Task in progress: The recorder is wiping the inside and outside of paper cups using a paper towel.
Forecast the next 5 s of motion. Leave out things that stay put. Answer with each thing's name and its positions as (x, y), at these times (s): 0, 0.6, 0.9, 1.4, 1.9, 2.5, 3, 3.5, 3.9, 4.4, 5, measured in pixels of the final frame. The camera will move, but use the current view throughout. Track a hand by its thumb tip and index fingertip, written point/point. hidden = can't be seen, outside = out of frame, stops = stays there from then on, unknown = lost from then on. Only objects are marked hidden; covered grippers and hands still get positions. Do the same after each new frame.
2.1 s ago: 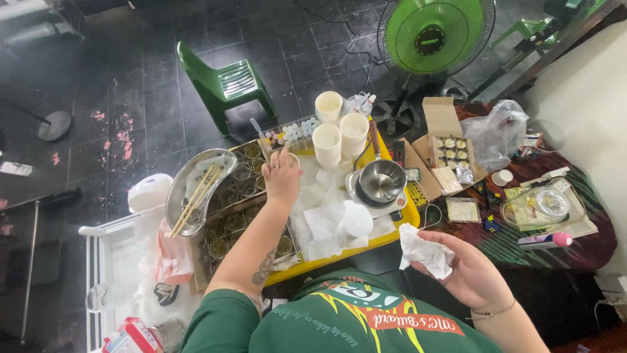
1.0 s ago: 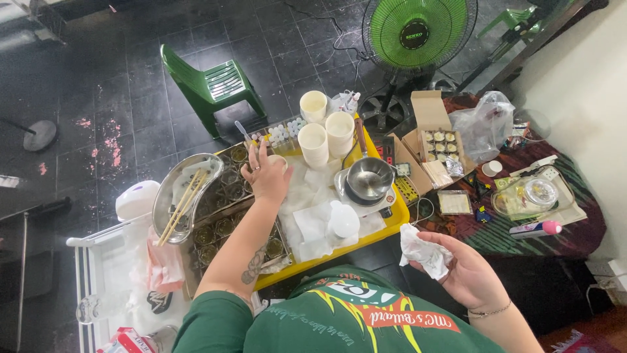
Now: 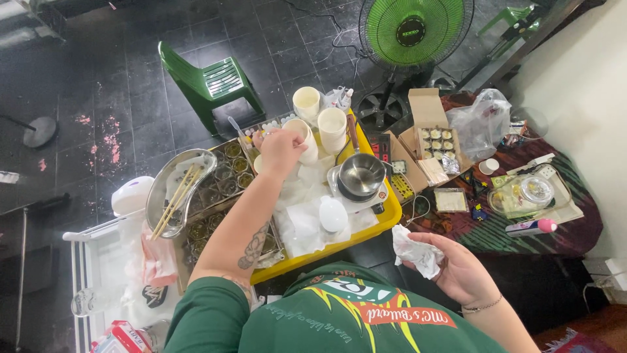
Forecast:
crumpled white paper towel: (416, 253) (393, 215) (307, 213) (312, 256) (354, 216) hidden hidden hidden (359, 179) (295, 198) (295, 242)
white paper cup: (297, 134) (280, 193) (297, 238) (288, 244) (271, 201) (310, 182) (308, 182) (305, 183) (297, 192) (297, 203) (269, 223)
white plastic spray bottle: (332, 215) (332, 215) (332, 215) (332, 215) (332, 215) (326, 219) (325, 220) (323, 220) (316, 214) stops
left hand: (306, 147)/(301, 147) (295, 207)/(277, 191) (309, 261)/(290, 206) (299, 259)/(277, 226) (270, 213)/(250, 194) (297, 160)/(312, 154) (292, 155)/(313, 158) (292, 158)/(314, 161) (275, 168)/(302, 169) (275, 186)/(298, 184) (256, 237)/(248, 208)
right hand: (436, 235)/(411, 236) (411, 217)/(395, 206) (313, 256)/(300, 236) (299, 270)/(289, 263) (365, 212)/(364, 216) (308, 235)/(315, 197) (309, 232)/(316, 209) (309, 241)/(314, 200) (370, 189)/(376, 160) (313, 216)/(292, 220) (301, 242)/(278, 217)

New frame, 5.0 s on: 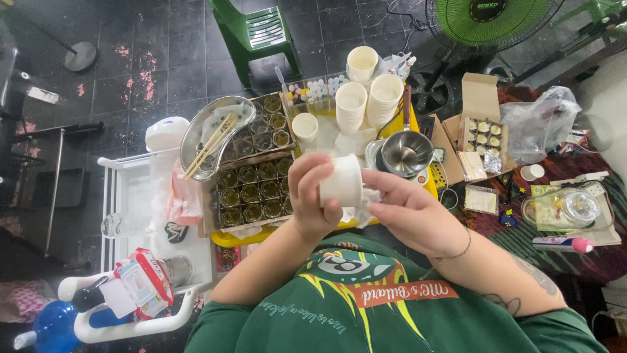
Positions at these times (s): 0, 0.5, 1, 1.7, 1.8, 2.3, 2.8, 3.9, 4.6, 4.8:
crumpled white paper towel: (365, 205) (358, 210) (352, 215) hidden hidden hidden hidden hidden hidden hidden
white paper cup: (340, 181) (338, 192) (329, 191) (346, 175) (345, 176) (369, 210) (379, 213) (338, 190) (320, 199) (319, 202)
left hand: (332, 192)/(325, 161) (316, 162)/(338, 163) (325, 211)/(317, 182) (324, 190)/(332, 162) (339, 198)/(325, 161) (339, 183)/(373, 186) (354, 189)/(378, 187) (330, 204)/(326, 169) (303, 173)/(331, 185) (300, 173)/(332, 186)
right hand: (374, 206)/(350, 177) (347, 228)/(337, 206) (351, 253)/(336, 199) (356, 206)/(350, 192) (350, 205)/(343, 191) (393, 226)/(375, 230) (398, 228)/(382, 227) (354, 209)/(352, 208) (346, 222)/(325, 218) (341, 230)/(318, 222)

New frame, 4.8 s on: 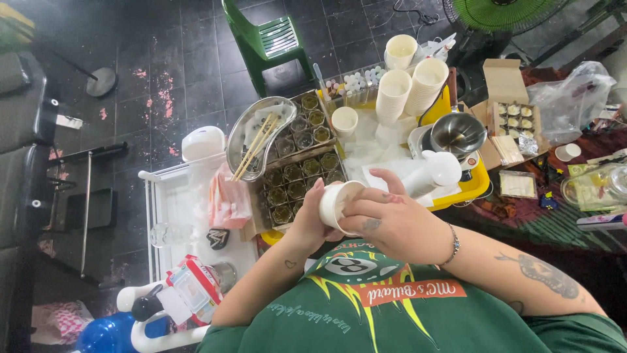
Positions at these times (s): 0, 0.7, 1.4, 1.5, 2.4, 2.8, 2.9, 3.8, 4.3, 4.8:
crumpled white paper towel: hidden (352, 209) (359, 204) (360, 203) hidden hidden hidden (392, 195) (383, 182) (374, 170)
white paper cup: (339, 206) (339, 187) (344, 173) (344, 169) (343, 179) (355, 180) (354, 177) (365, 175) (375, 201) (372, 198)
left hand: (318, 179)/(350, 189) (327, 203)/(330, 168) (326, 158)/(346, 160) (332, 168)/(340, 152) (324, 173)/(338, 169) (363, 195)/(350, 180) (364, 194)/(353, 179) (367, 200)/(358, 175) (381, 229)/(363, 181) (375, 212)/(356, 211)
right hand: (365, 233)/(342, 226) (350, 259)/(343, 202) (355, 218)/(354, 182) (348, 232)/(349, 185) (361, 209)/(361, 197) (373, 193)/(358, 190) (369, 205)/(360, 187) (382, 209)/(365, 193) (394, 216)/(376, 207) (393, 184)/(389, 167)

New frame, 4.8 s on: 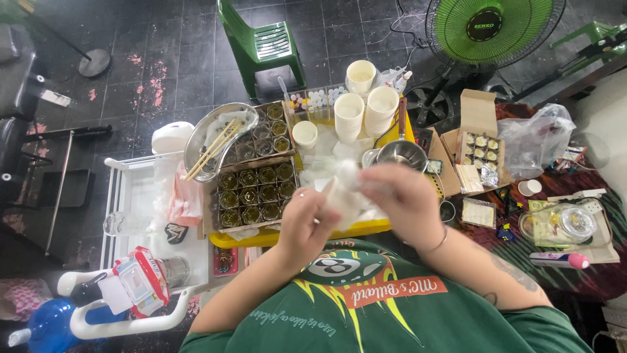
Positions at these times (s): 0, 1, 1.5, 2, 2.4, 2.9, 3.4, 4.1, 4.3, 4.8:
crumpled white paper towel: (348, 176) (337, 189) (353, 194) (451, 198) (450, 206) (456, 211) (462, 192) (438, 195) (431, 196) (411, 199)
white paper cup: (342, 204) (339, 206) (375, 229) (305, 125) (312, 125) (308, 128) stops
white paper cup: (349, 109) (349, 109) (349, 109) (349, 109) (349, 109) (380, 91) (409, 66) (377, 189) (370, 202) (336, 182)
left hand: (344, 218)/(326, 216) (347, 219)/(355, 210) (357, 248)/(364, 250) (308, 136)/(310, 139) (327, 134)/(317, 132) (353, 121)/(359, 119) (366, 113)/(355, 109) (369, 214)/(366, 210) (352, 221)/(361, 224) (326, 206)/(313, 203)
right hand: (365, 193)/(362, 175) (354, 226)/(342, 207) (392, 244)/(365, 201) (465, 205)/(459, 194) (464, 212)/(457, 203) (470, 213)/(462, 205) (473, 199)/(466, 186) (374, 193)/(357, 164) (383, 207)/(339, 185) (418, 198)/(407, 194)

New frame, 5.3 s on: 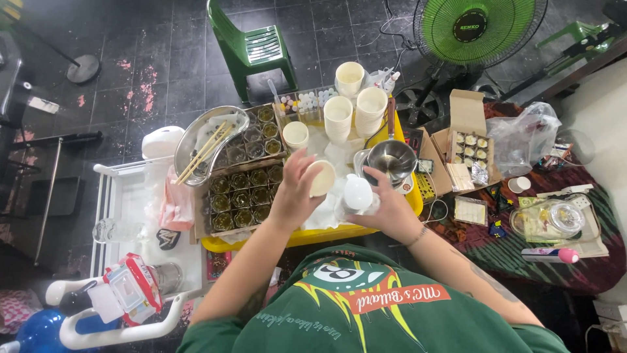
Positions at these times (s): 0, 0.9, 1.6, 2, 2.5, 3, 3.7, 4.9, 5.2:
crumpled white paper towel: hidden hidden (405, 193) (331, 209) (326, 224) (322, 239) (333, 240) hidden hidden
white paper cup: (317, 178) (346, 163) (325, 175) (335, 208) (322, 217) (312, 208) (303, 203) (310, 215) (303, 205)
left hand: (325, 189)/(318, 165) (353, 176)/(346, 146) (344, 193)/(310, 150) (345, 240)/(333, 178) (338, 244)/(329, 186) (327, 223)/(300, 188) (313, 223)/(293, 183) (298, 187)/(322, 194) (299, 196)/(303, 183)
right hand: (351, 218)/(365, 173) (341, 219)/(351, 194) (405, 206)/(405, 159) (359, 213)/(356, 206) (344, 248)/(319, 224) (323, 255)/(304, 215) (319, 233)/(312, 212) (342, 228)/(321, 218) (312, 249)/(299, 218)

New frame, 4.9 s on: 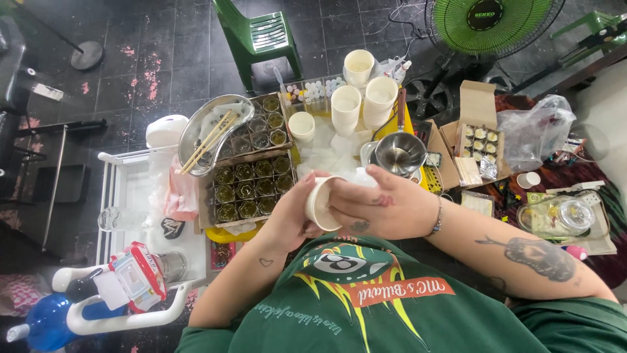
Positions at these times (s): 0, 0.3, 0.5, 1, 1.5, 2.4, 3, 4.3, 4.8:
crumpled white paper towel: hidden hidden hidden (360, 204) hidden hidden (340, 231) (411, 185) (356, 179)
white paper cup: (322, 203) (316, 193) (316, 193) (329, 197) (331, 208) (338, 185) (338, 221) (339, 188) (345, 205)
left hand: (310, 175)/(334, 182) (312, 184)/(315, 170) (330, 213)/(301, 174) (341, 209)/(321, 206) (313, 177)/(337, 185) (316, 208)/(328, 166) (328, 185)/(357, 212) (352, 210)/(324, 188) (372, 226)/(340, 179)
right hand: (355, 217)/(334, 207) (325, 238)/(313, 207) (332, 249)/(315, 208) (360, 219)/(336, 195) (353, 214)/(329, 212) (351, 214)/(348, 204) (381, 219)/(353, 221) (421, 188)/(407, 168) (380, 212)/(372, 180)

